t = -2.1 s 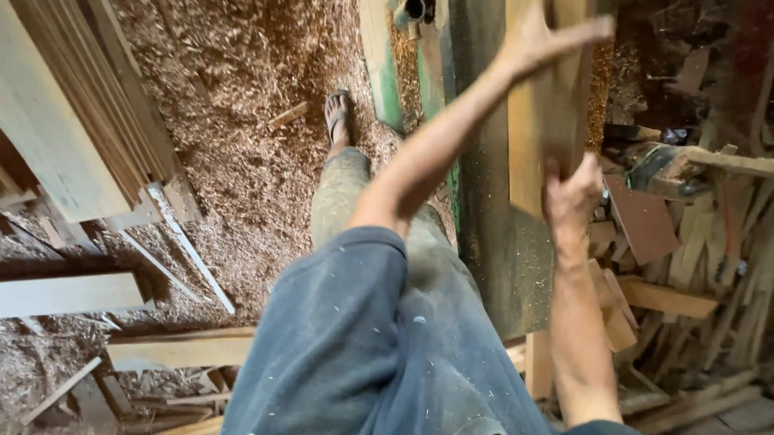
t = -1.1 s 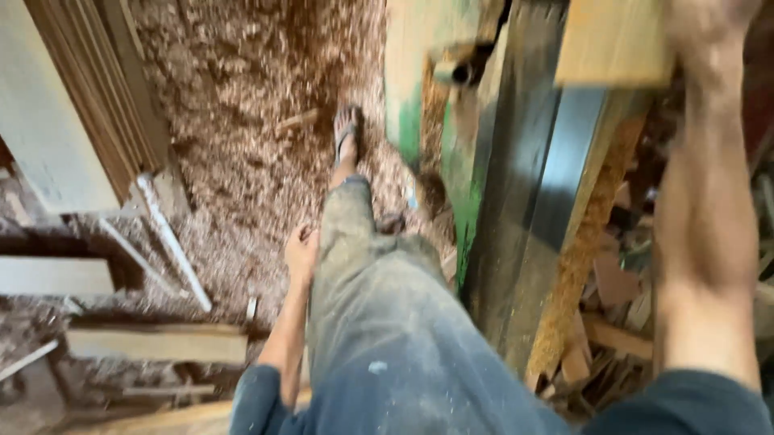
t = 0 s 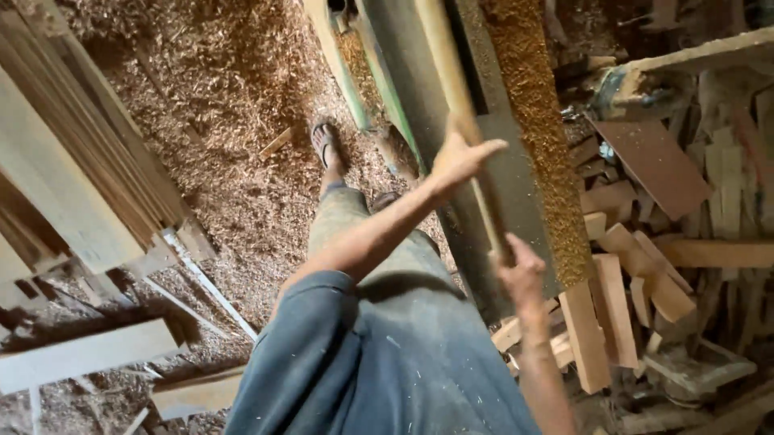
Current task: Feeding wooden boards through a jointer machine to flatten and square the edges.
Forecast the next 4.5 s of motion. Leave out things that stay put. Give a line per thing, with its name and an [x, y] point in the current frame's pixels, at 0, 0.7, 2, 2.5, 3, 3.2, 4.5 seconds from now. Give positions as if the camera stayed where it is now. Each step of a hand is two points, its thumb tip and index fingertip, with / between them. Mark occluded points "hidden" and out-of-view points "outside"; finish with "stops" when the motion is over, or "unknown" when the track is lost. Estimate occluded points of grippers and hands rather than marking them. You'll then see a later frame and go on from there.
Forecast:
pale wooden board: [457, 103] [486, 90] outside outside outside outside [468, 44]
left hand: [507, 147]/[457, 116] [516, 56]/[461, 19] [313, 211]/[320, 218] [309, 211]/[318, 218] [278, 159]/[271, 157] [305, 5]/outside [498, 37]/[445, 11]
right hand: [491, 263]/[505, 234] [519, 200]/[549, 195] outside outside outside outside [500, 168]/[526, 171]

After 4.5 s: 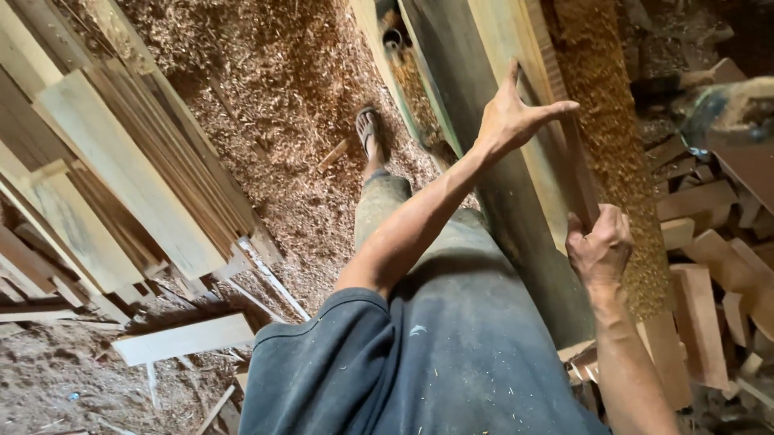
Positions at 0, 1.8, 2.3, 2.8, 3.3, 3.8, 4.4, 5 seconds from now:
pale wooden board: [535, 91] outside outside outside [314, 262] [343, 350] [305, 384] [269, 349]
right hand: [570, 216]/[600, 212] outside unknown

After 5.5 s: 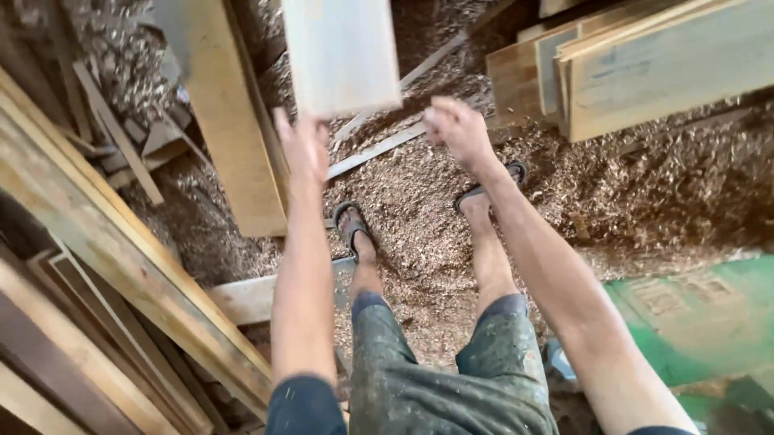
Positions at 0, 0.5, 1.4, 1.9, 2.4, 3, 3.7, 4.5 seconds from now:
pale wooden board: [342, 51] outside stops
wooden board with an orange-brown face: [675, 70] [675, 70] outside [770, 374] outside outside outside outside
left hand: [319, 113]/[280, 106] [494, 133]/[481, 108] [728, 221]/[688, 181] [619, 354]/[596, 319] outside outside outside outside
right hand: [426, 117]/[431, 108] [534, 253]/[529, 251] [604, 273]/[614, 283] [648, 431]/[642, 419] outside outside outside outside

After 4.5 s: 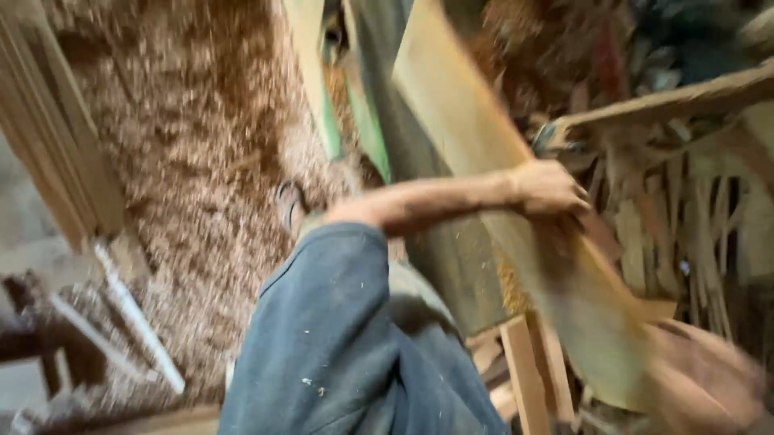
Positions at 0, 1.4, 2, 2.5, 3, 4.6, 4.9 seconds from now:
wooden board with an orange-brown face: [526, 205] [463, 150] [444, 68] outside outside outside outside
left hand: [574, 217]/[572, 209] [503, 147]/[446, 115] [444, 8]/[439, 27] outside [277, 156]/[257, 170] [243, 162]/[248, 171] [300, 63]/[292, 36]
right hand: [599, 314]/[625, 306] [495, 279]/[506, 269] [470, 186]/[493, 187] [466, 139]/[490, 112] [442, 57]/[465, 48] outside outside

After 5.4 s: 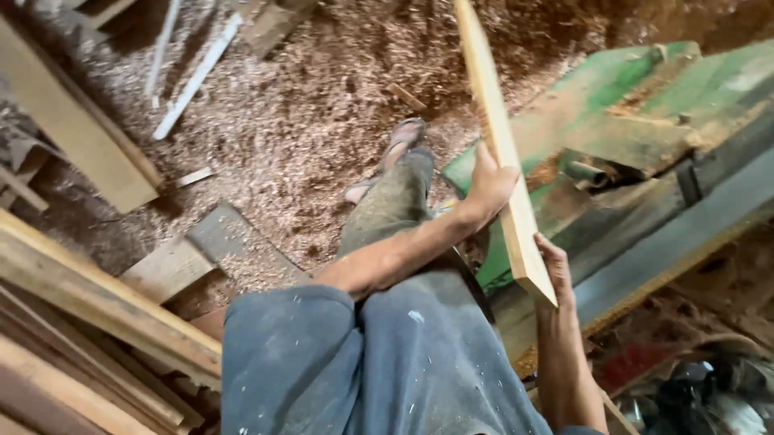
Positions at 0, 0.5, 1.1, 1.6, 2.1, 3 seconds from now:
wooden board with an orange-brown face: [502, 145] [467, 185] [505, 353] [534, 326] [561, 318] [591, 290]
left hand: [515, 173]/[490, 141] [430, 219]/[427, 172] [536, 310]/[535, 298] [571, 378]/[559, 306] [591, 372]/[578, 301] [596, 288]/[590, 259]
right hand: [533, 235]/[520, 241] [456, 285]/[474, 283] outside [441, 398]/[454, 407] [522, 346]/[535, 355] [577, 310]/[587, 326]

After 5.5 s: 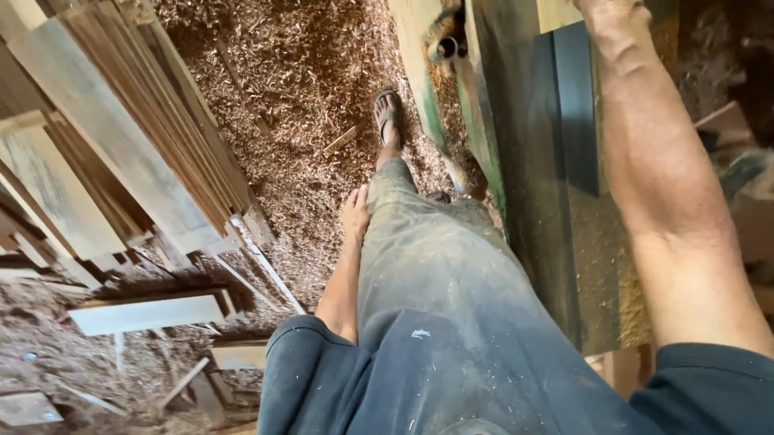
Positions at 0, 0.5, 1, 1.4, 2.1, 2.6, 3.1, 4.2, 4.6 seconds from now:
wooden board with an orange-brown face: hidden hidden outside [282, 126] outside outside outside [22, 310] [22, 310]
grey weathered wooden board: [111, 135] [111, 135] [111, 135] [111, 135] [111, 135] [111, 135] [111, 135] [161, 181] [125, 191]
left hand: [365, 182]/[363, 184] [349, 170]/[348, 173] [333, 180]/[339, 185] [393, 129]/[392, 103] [309, 356]/[310, 353] [222, 406]/[228, 400] [180, 378]/[173, 381] [225, 227]/[211, 229] [179, 181]/[190, 176]

